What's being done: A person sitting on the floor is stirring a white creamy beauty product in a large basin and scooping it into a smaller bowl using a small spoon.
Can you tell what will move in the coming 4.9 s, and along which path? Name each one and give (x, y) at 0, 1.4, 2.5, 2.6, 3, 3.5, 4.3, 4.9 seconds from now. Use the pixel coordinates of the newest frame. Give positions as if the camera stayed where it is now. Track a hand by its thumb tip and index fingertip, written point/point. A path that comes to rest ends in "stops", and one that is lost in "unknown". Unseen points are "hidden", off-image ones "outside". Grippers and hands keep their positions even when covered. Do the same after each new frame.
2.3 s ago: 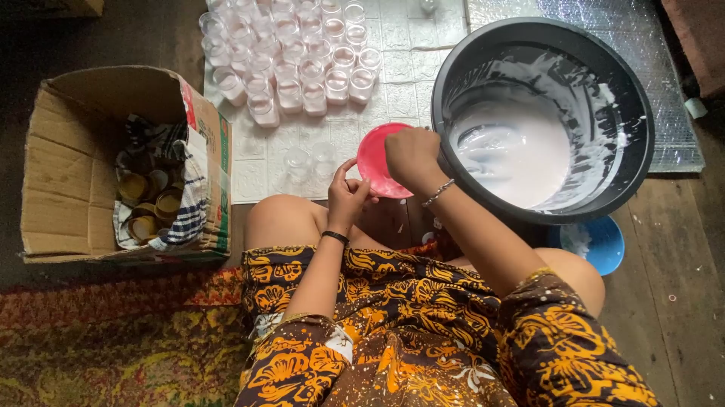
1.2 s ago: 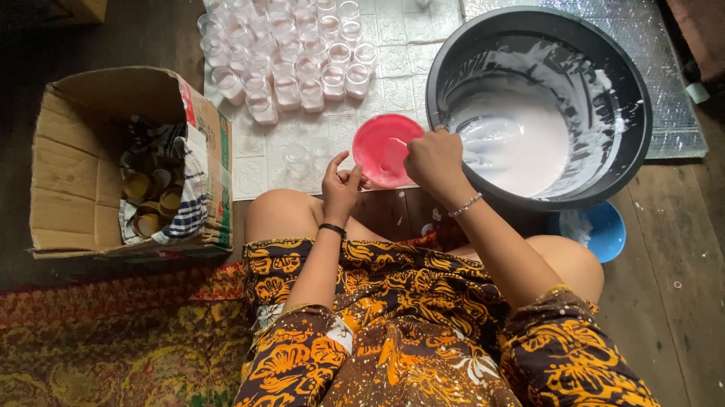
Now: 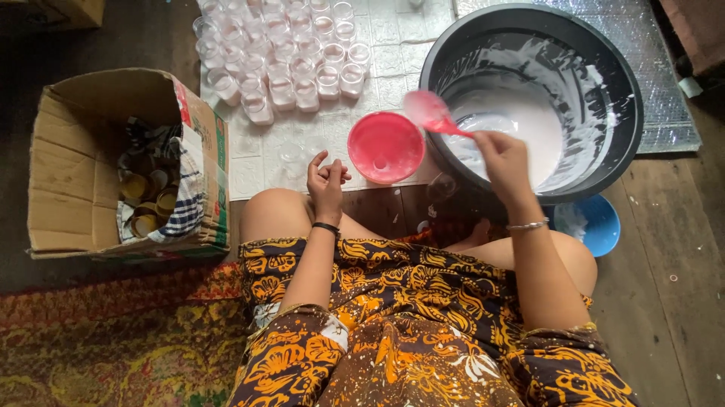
pink plastic spoon: (435, 116) (449, 113) (480, 92) (488, 87) (469, 85) (454, 102) (443, 105) (392, 149)
left hand: (335, 168)/(320, 158) (334, 162)/(324, 152) (352, 167)/(336, 149) (352, 166)/(336, 149) (351, 165)/(337, 148) (351, 165)/(336, 150) (348, 168)/(334, 152) (349, 171)/(335, 153)
right hand: (485, 152)/(488, 152) (472, 125)/(471, 127) (502, 106)/(494, 112) (503, 99)/(496, 104) (487, 97)/(486, 101) (482, 110)/(480, 113) (480, 126)/(479, 127) (412, 158)/(417, 158)

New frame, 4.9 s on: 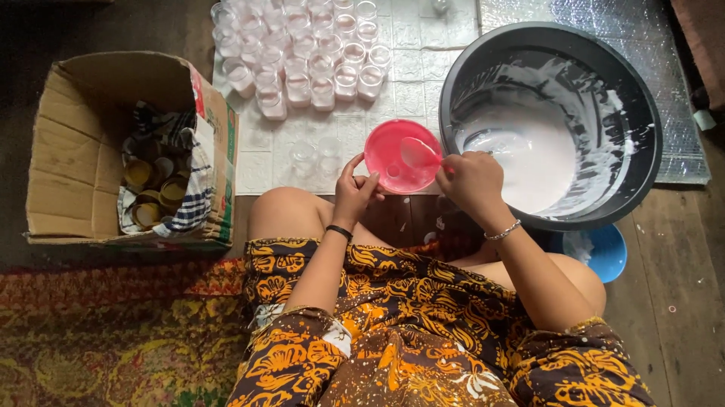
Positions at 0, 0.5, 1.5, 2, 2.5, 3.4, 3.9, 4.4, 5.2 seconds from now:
pink plastic spoon: (423, 156) (419, 160) (410, 165) (413, 155) hidden hidden hidden hidden (400, 164)
right hand: (443, 167)/(447, 167) (435, 171)/(443, 173) (426, 179)/(432, 180) (430, 162)/(439, 163) (420, 135)/(419, 138) (408, 132)/(405, 132) (407, 132)/(405, 134) (405, 134)/(403, 133) (421, 141)/(429, 135)

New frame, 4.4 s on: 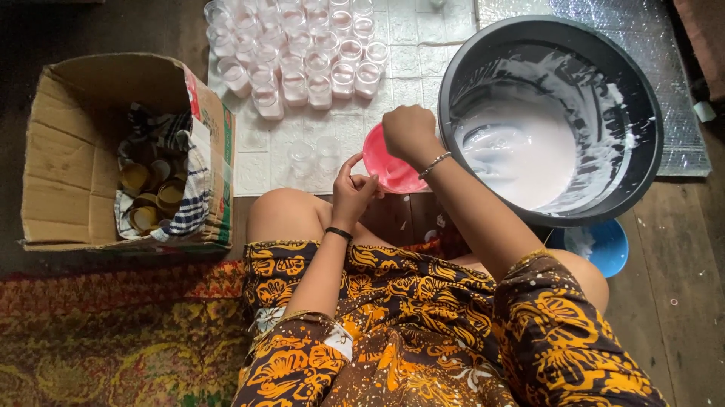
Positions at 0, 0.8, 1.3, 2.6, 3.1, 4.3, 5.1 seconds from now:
pink plastic spoon: hidden (398, 164) hidden (396, 161) (396, 156) (401, 148) hidden
right hand: (402, 134)/(401, 133) (419, 140)/(427, 134) (401, 139)/(399, 141) (416, 146)/(414, 155) (426, 146)/(426, 155) (426, 148)/(426, 151) (410, 141)/(405, 148)

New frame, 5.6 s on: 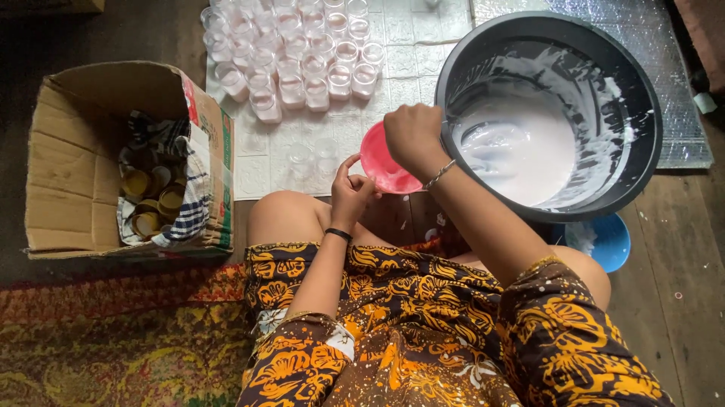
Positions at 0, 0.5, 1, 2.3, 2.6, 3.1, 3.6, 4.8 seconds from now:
pink plastic spoon: hidden hidden hidden (394, 148) (394, 153) (392, 152) (400, 160) (405, 170)
right hand: (407, 133)/(403, 134) (413, 126)/(409, 128) (408, 127)/(403, 129) (423, 140)/(419, 143) (425, 151)/(423, 153) (426, 144)/(419, 154) (437, 164)/(428, 172) (434, 169)/(433, 172)

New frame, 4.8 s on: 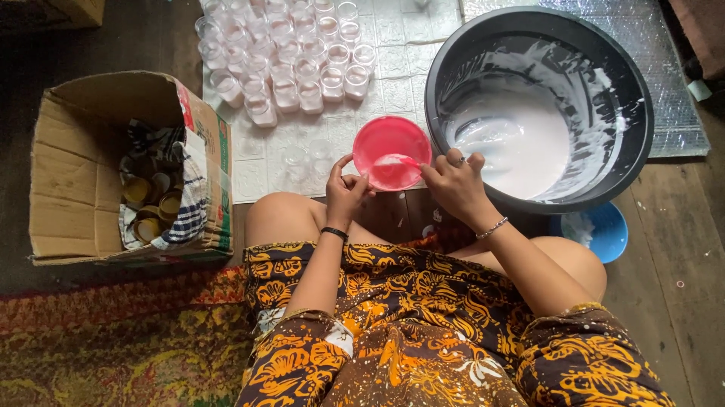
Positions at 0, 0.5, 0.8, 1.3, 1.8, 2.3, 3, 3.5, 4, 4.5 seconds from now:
pink plastic spoon: (399, 167) (397, 164) (415, 157) (573, 132) (685, 239) (585, 243) (583, 239) stops
left hand: (364, 175)/(349, 155) (363, 176)/(349, 157) (353, 170)/(345, 157) (337, 171)/(337, 162) (339, 168)/(338, 158) (339, 168)/(339, 160) (350, 177)/(345, 162) (337, 169)/(342, 154) (331, 168)/(350, 153) (321, 168)/(341, 152)
right hand: (427, 165)/(427, 169) (428, 165)/(427, 168) (451, 163)/(452, 171) (612, 185)/(592, 187) (680, 288)/(663, 285) (598, 266)/(594, 263) (623, 210)/(633, 197) (424, 182)/(433, 172) (415, 182)/(418, 159) (423, 175)/(426, 151)

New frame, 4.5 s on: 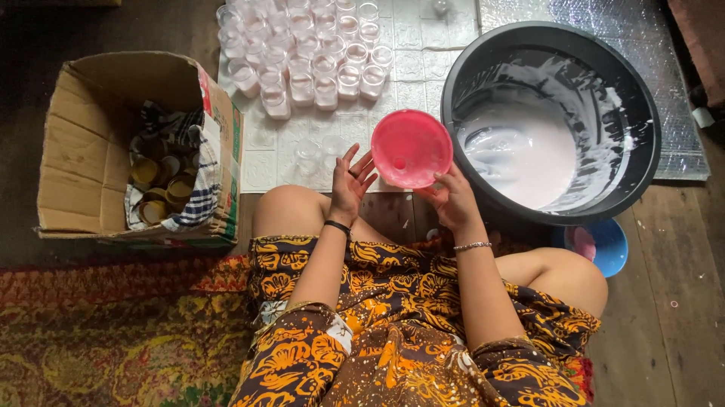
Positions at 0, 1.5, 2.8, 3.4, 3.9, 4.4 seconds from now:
pink plastic funnel: (411, 148) (416, 143) (680, 174) (678, 271) (626, 253) (609, 247)
right hand: (436, 173)/(441, 149) (442, 166)/(444, 146) (678, 230)/(695, 215) (667, 314)/(684, 304) (628, 284)/(648, 281) (615, 279)/(640, 272)

